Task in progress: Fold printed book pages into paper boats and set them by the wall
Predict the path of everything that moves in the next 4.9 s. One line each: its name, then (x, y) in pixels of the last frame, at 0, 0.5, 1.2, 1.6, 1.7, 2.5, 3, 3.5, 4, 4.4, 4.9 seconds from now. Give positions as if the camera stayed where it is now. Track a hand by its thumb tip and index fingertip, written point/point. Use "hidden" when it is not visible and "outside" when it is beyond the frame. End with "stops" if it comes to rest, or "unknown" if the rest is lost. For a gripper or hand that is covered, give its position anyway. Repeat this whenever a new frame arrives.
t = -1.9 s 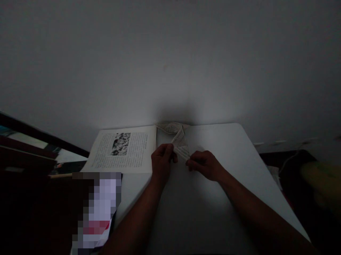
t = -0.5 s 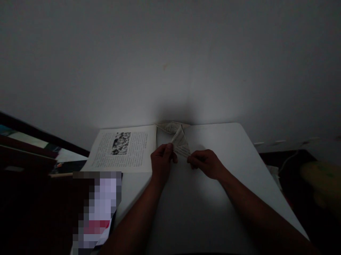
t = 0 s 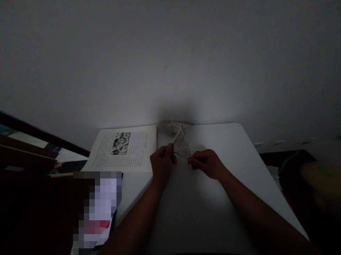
folded printed book page (paper boat): (182, 144) (180, 148) (189, 156) (190, 157) (190, 157) (192, 160) (194, 164) (193, 165) (191, 167) (191, 161) (187, 156)
left hand: (173, 144)/(175, 155) (181, 148)/(178, 156) (189, 156)/(190, 158) (189, 158)/(190, 161) (189, 158)/(190, 161) (192, 159)/(191, 163) (194, 162)/(191, 166) (195, 165)/(190, 169) (191, 160)/(189, 166) (184, 150)/(182, 162) (180, 146)/(182, 158)
right hand: (189, 160)/(193, 169) (188, 163)/(192, 171) (192, 157)/(196, 165) (192, 158)/(196, 166) (192, 158)/(196, 166) (196, 152)/(197, 160) (200, 150)/(200, 155) (202, 150)/(201, 155) (201, 150)/(201, 155) (202, 148)/(202, 155) (194, 159)/(192, 158)

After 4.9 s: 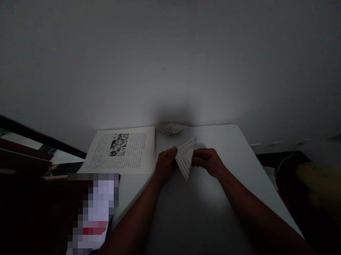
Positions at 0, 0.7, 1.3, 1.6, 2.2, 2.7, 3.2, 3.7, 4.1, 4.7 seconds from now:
folded printed book page (paper boat): (185, 157) (192, 161) (198, 157) (197, 156) (198, 155) (193, 152) (190, 150) (186, 147) stops
left hand: (178, 148)/(180, 159) (181, 152)/(177, 165) (184, 157)/(184, 145) (186, 159)/(189, 147) (191, 163)/(189, 149) (185, 156)/(186, 146) (180, 151)/(184, 146) (179, 148)/(181, 145) (179, 147)/(178, 147) (179, 148)/(178, 150)
right hand: (193, 160)/(190, 159) (188, 165)/(184, 167) (194, 161)/(186, 158) (195, 159)/(185, 158) (201, 152)/(190, 163) (202, 149)/(187, 161) (205, 143)/(197, 139) (205, 144)/(196, 142) (197, 151)/(195, 144) (197, 147)/(195, 147)

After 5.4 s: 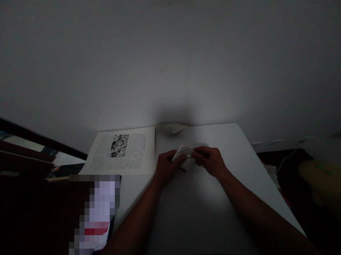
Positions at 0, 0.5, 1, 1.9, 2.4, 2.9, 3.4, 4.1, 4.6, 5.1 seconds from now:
folded printed book page (paper boat): (184, 156) (187, 159) (189, 155) (187, 157) (188, 155) (189, 157) (189, 161) (190, 172) stops
left hand: (187, 156)/(187, 155) (186, 158)/(190, 159) (181, 152)/(185, 155) (196, 175)/(184, 144) (184, 155)/(182, 154) (183, 154)/(184, 155) (184, 156)/(186, 158) (192, 163)/(187, 170) (191, 161)/(182, 172) unknown
right hand: (192, 154)/(191, 154) (195, 154)/(192, 155) (195, 153)/(193, 153) (193, 154)/(193, 154) (195, 154)/(190, 153) (197, 151)/(190, 150) (195, 151)/(191, 155) (190, 159)/(198, 168) (191, 159)/(197, 169) (189, 162)/(196, 172)

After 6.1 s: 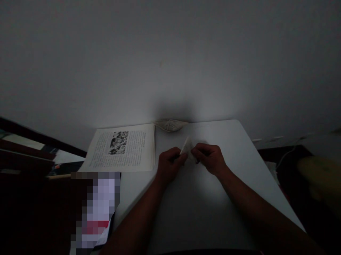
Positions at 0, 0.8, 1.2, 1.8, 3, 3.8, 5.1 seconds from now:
folded printed book page (paper boat): (188, 151) (191, 157) (190, 162) (191, 161) (189, 162) (189, 156) (186, 150)
left hand: (187, 153)/(184, 163) (188, 154)/(185, 163) (188, 155)/(184, 163) (188, 154)/(184, 162) (186, 154)/(184, 158) (187, 152)/(184, 156) (184, 151)/(182, 151)
right hand: (192, 151)/(195, 158) (191, 152)/(193, 158) (189, 154)/(190, 158) (189, 152)/(190, 157) (187, 156)/(193, 163) (189, 152)/(189, 152) (189, 153)/(188, 153)

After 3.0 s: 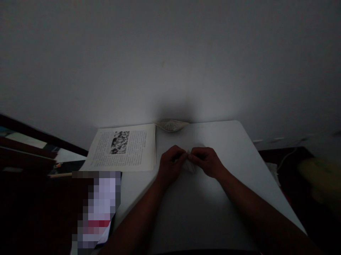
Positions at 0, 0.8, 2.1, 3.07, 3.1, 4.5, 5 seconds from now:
folded printed book page (paper boat): (190, 162) (190, 156) (187, 151) (187, 147) (186, 147) (181, 146) (185, 142)
right hand: (188, 157)/(194, 163) (190, 152)/(190, 153) (190, 153)/(189, 154) (190, 154)/(185, 152) (190, 154)/(185, 152) (190, 153)/(186, 146) (196, 145)/(190, 145)

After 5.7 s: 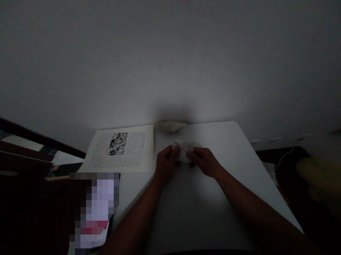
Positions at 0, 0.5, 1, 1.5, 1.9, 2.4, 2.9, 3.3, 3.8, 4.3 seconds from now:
folded printed book page (paper boat): (184, 151) (184, 160) (187, 167) (189, 164) (189, 166) (187, 166) (187, 159) (194, 150) (207, 152) (206, 157)
left hand: (179, 147)/(179, 155) (181, 150)/(180, 158) (184, 151)/(180, 166) (184, 152)/(182, 161) (186, 153)/(184, 159) (184, 152)/(184, 156) (177, 147)/(178, 151) (175, 148)/(176, 150) (190, 163)/(189, 166) (195, 165)/(192, 165)
right hand: (187, 154)/(187, 161) (186, 162)/(186, 162) (188, 168)/(188, 166) (190, 155)/(189, 158) (189, 153)/(189, 156) (189, 152)/(189, 156) (195, 145)/(194, 148) (215, 137)/(210, 140) (229, 135)/(224, 138) (221, 135)/(217, 138)

